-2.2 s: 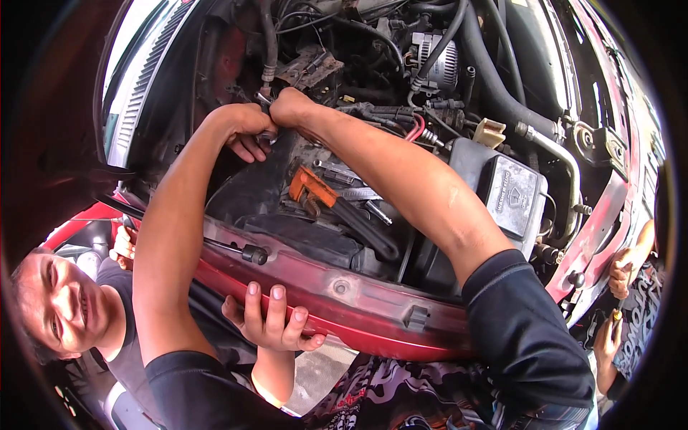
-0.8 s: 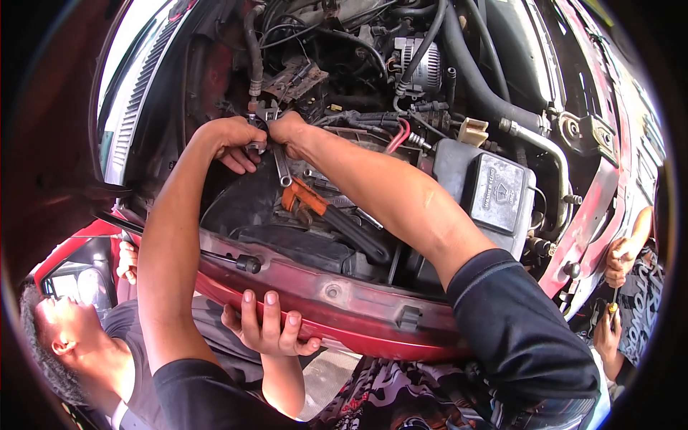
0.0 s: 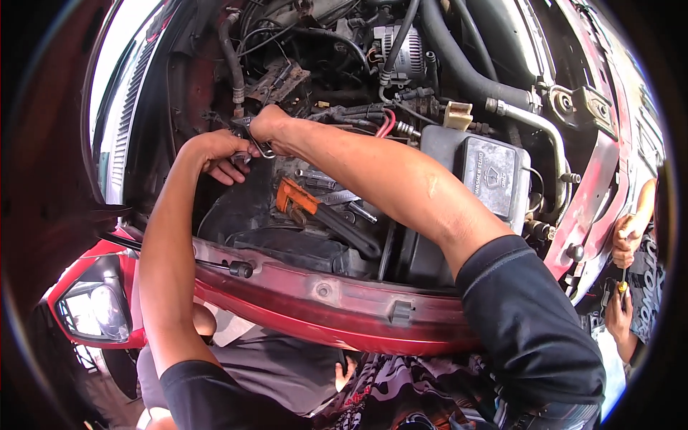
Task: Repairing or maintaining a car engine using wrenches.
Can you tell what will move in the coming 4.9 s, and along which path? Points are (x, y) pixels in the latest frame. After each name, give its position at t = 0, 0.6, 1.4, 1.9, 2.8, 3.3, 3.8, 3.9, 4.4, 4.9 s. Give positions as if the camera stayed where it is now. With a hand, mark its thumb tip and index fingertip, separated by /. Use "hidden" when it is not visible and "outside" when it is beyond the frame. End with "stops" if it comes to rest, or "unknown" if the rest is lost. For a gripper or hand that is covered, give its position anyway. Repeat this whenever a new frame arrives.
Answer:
silver adjustable wrench: (254, 135) (247, 132) (249, 136) (248, 127) (250, 130) (242, 123) (248, 127) (255, 124) (267, 99) (286, 82)
right hand: (253, 131)/(249, 137) (237, 118)/(239, 126) (247, 129)/(251, 130) (252, 138)/(251, 149) (251, 144)/(265, 141) (242, 139)/(245, 142) (250, 142)/(261, 135) (265, 137)/(272, 127) (258, 103)/(249, 102) (265, 61)/(276, 91)

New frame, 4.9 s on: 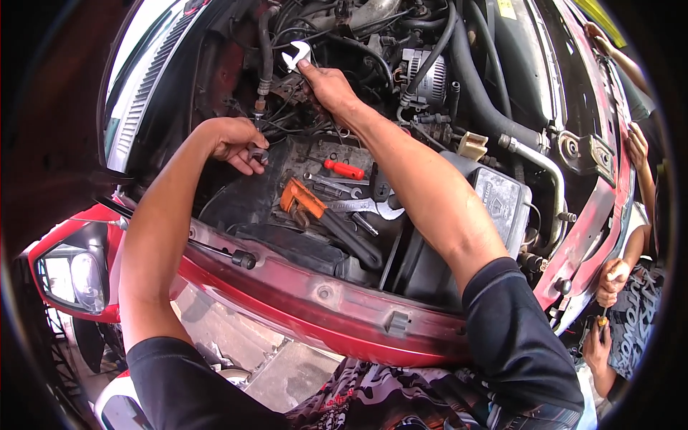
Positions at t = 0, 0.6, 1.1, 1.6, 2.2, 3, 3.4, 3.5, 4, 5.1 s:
silver adjustable wrench: (315, 84) (302, 83) (281, 135) (266, 132) (269, 133) (273, 125) (275, 121) (272, 119) (279, 116) (293, 111)
long silver open-end wrench: (258, 148) (259, 148) (263, 144) (255, 148) (254, 149) hidden hidden hidden hidden (255, 125)
left hand: (267, 142)/(266, 152) (267, 142)/(266, 153) (267, 141)/(267, 151) (262, 142)/(266, 149) (263, 142)/(269, 145) (282, 140)/(279, 125) (262, 160)/(263, 152) (261, 166)/(261, 156) (286, 152)/(278, 145) (251, 171)/(252, 158)
right hand: (300, 59)/(304, 90) (292, 75)/(295, 97) (268, 124)/(273, 124) (258, 115)/(259, 120) (257, 141)/(263, 138) (289, 145)/(296, 136) (292, 148)/(295, 141) (287, 145)/(290, 139) (300, 143)/(304, 134) (317, 117)/(322, 111)

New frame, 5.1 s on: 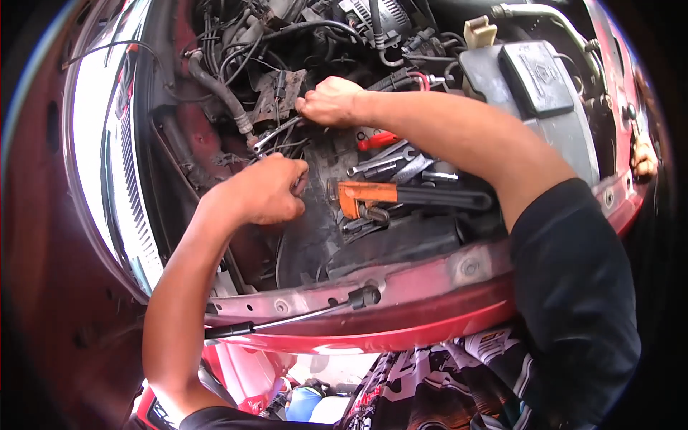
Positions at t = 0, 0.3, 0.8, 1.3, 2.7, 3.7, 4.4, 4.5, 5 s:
silver adjustable wrench: (288, 126) (286, 121) (287, 140) (276, 147) (278, 136) (286, 121) (282, 85) (273, 76) (292, 66)
left hand: (294, 204)/(285, 191) (286, 208)/(286, 193) (281, 207)/(291, 191) (279, 211)/(289, 190) (271, 209)/(291, 188) (273, 202)/(292, 184) (305, 181)/(305, 180) (304, 180)/(303, 178) (318, 176)/(315, 173)
right hand: (314, 113)/(313, 106) (301, 120)/(308, 102) (296, 138)/(316, 136) (283, 144)/(299, 156) (286, 129)/(306, 117) (290, 113)/(303, 101) (302, 67)/(327, 71) (293, 62)/(314, 65) (307, 53)/(331, 44)

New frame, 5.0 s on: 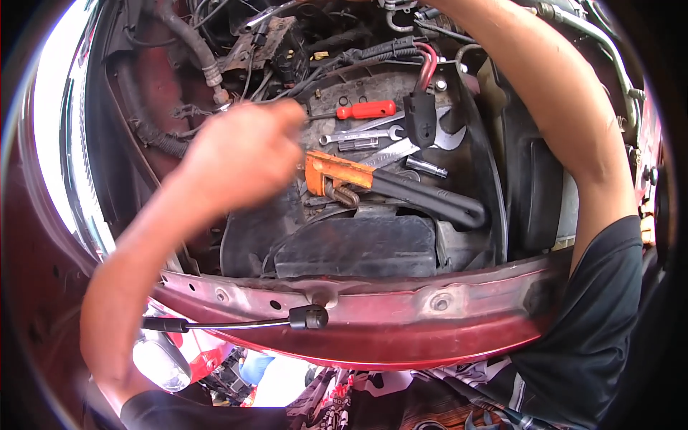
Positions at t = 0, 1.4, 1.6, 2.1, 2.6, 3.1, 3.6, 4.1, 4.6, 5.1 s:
silver adjustable wrench: (282, 9) (256, 97) (243, 102) (234, 107) (237, 103) (247, 84) (260, 86) (263, 73) (259, 89) (253, 94)
left hand: (284, 145)/(282, 140) (199, 16)/(200, 25) (197, 12)/(199, 19) outside outside (183, 2)/(189, 4) outside/(204, 3) outside/(202, 4) outside/(209, 2) outside/(209, 1)
right hand: outside (252, 106)/(285, 100) (245, 108)/(280, 106) (232, 124)/(258, 119) (246, 121)/(266, 113) (267, 91)/(286, 75) (298, 96)/(307, 90) (284, 75)/(306, 58) (269, 92)/(308, 90) (258, 103)/(290, 109)

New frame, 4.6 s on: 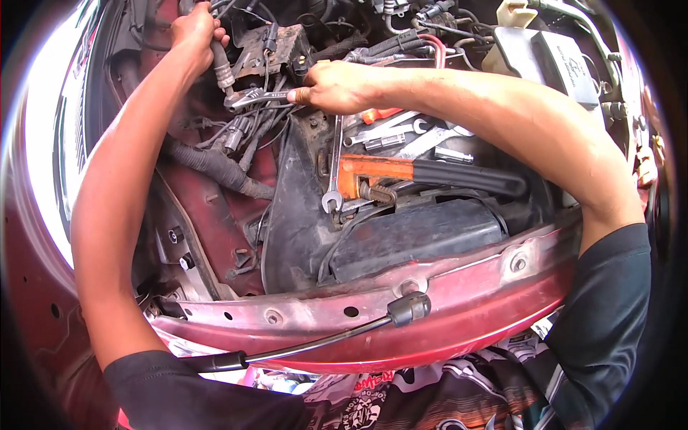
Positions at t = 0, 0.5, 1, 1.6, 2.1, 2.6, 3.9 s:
silver adjustable wrench: (274, 97) (273, 98) (248, 119) (257, 131) (240, 142) (263, 125) (283, 89)
right hand: (287, 97)/(322, 96) (282, 106)/(310, 114) (235, 142)/(264, 158) (254, 130)/(261, 156) (228, 139)/(226, 159) (244, 137)/(256, 147) (296, 103)/(305, 86)

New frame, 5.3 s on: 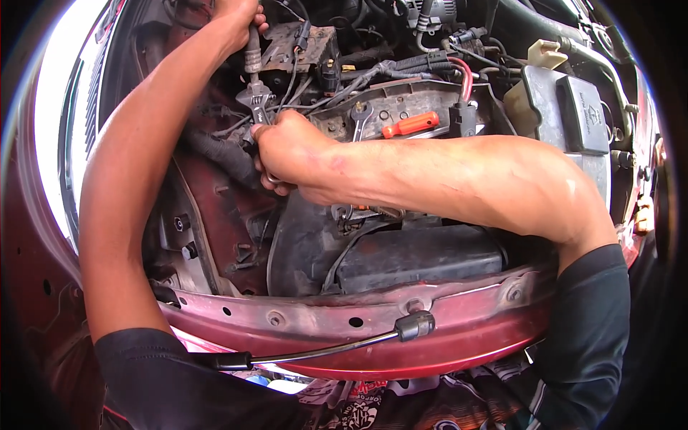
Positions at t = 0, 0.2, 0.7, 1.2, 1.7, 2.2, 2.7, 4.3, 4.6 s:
silver adjustable wrench: (261, 120) (253, 128) (276, 122) (291, 125) (300, 78) (294, 104) (286, 112) (295, 95) (292, 97)
right hand: (252, 128)/(256, 152) (239, 129)/(240, 146) (256, 141)/(262, 151) (304, 60)/(339, 75) (319, 94)/(342, 91) (302, 118)/(338, 126) (291, 131)/(315, 142) (312, 104)/(353, 98) (310, 105)/(351, 115)

